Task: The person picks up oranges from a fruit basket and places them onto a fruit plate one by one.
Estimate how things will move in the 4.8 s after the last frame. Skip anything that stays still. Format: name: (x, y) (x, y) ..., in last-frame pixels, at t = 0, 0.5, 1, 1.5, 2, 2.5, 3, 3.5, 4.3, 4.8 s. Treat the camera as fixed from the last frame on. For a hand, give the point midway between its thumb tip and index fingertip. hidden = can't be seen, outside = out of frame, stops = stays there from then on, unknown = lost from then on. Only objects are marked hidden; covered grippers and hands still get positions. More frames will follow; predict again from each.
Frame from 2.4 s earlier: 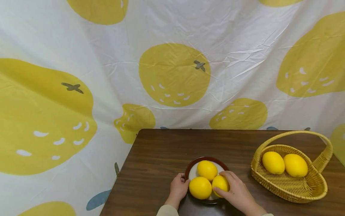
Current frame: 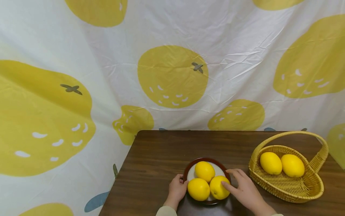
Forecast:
right hand: (216, 171) (218, 169) (222, 169) (228, 169) (235, 167) (245, 164) (249, 161) (249, 161) (252, 157) (255, 154)

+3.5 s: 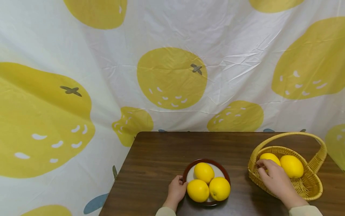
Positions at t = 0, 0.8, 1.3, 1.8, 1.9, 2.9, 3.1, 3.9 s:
right hand: (248, 162) (251, 157) (254, 155) stops

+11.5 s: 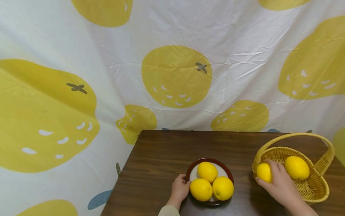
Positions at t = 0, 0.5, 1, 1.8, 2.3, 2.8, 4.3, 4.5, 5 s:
yellow lemon: (266, 173) (260, 175) (258, 176) (252, 177) (246, 175) (237, 172) (229, 167) (228, 167) (226, 167)
right hand: (251, 165) (245, 167) (242, 169) (237, 169) (231, 167) (224, 163) (216, 159) stops

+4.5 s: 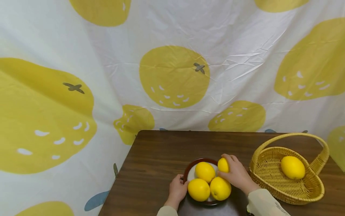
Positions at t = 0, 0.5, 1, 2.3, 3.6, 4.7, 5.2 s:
yellow lemon: (225, 167) (224, 167) (222, 167) (220, 167) stops

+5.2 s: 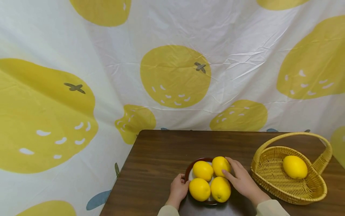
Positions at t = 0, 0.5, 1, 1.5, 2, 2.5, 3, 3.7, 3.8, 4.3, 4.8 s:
right hand: (217, 159) (219, 160) (220, 162) (221, 163) (224, 164) (228, 166) (234, 167) (240, 167) (241, 166) (246, 166) (255, 163)

